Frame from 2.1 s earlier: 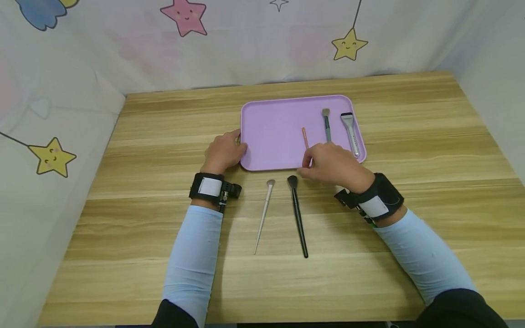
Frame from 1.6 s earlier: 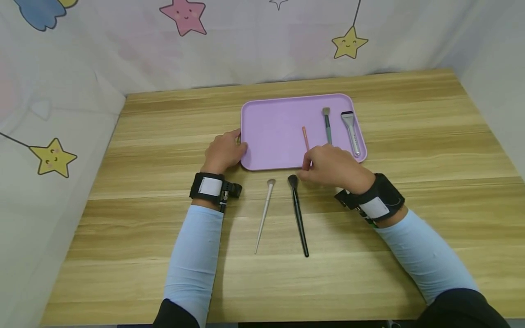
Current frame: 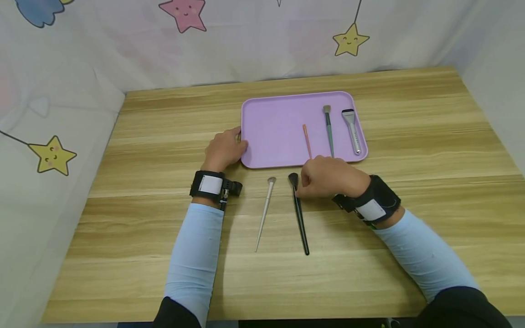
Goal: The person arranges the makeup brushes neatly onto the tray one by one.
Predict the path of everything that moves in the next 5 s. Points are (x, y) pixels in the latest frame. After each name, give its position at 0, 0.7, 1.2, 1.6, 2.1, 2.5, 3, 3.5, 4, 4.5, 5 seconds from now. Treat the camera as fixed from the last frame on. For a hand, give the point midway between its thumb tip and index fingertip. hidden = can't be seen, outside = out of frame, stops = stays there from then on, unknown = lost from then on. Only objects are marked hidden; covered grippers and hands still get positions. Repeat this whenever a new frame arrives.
black makeup brush: (299, 214) (299, 214) (300, 214) (305, 211) (299, 197) (295, 186) (296, 181) (294, 174) (295, 171) (295, 169) (298, 163)
right hand: (299, 195) (297, 205) (297, 208) (299, 208) (295, 198) (290, 189) (287, 182) (287, 176) (288, 173) (290, 171) (292, 166)

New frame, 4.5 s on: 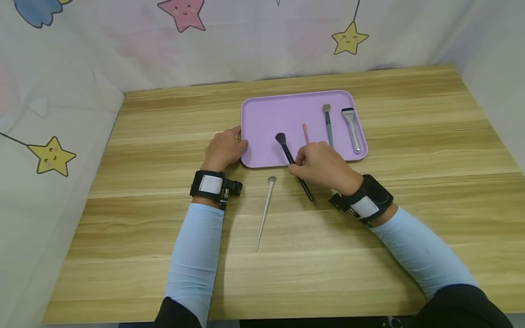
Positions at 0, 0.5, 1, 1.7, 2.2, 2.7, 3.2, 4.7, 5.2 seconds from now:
black makeup brush: (295, 168) (298, 162) (299, 158) (298, 153) (298, 149) (294, 145) (291, 142) (284, 135) (284, 135)
right hand: (290, 170) (292, 165) (294, 161) (294, 156) (293, 152) (290, 151) (287, 146) (289, 151) (287, 151)

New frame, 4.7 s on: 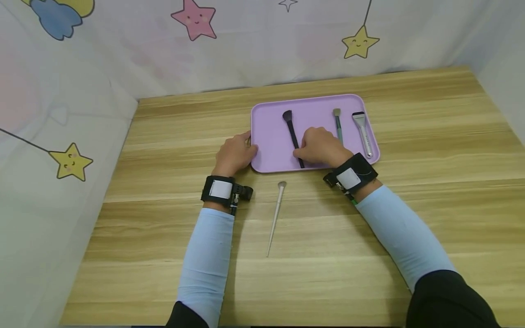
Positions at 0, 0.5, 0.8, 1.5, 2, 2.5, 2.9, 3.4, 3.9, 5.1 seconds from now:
right hand: (299, 155) (297, 155) (296, 155) (290, 163) (286, 169) (282, 172) (281, 175) (280, 181) (280, 188) (276, 197)

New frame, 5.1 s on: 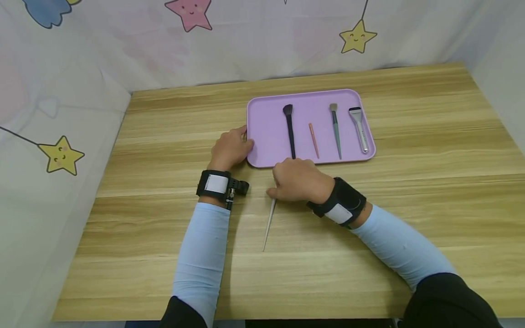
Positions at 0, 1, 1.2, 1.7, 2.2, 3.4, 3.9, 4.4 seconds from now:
slim white makeup brush: (271, 214) (271, 214) (275, 209) (284, 209) (279, 188) (281, 166) (284, 160) (284, 152)
right hand: (273, 193) (269, 202) (271, 201) (276, 200) (277, 191) (274, 164) (278, 157) (278, 150)

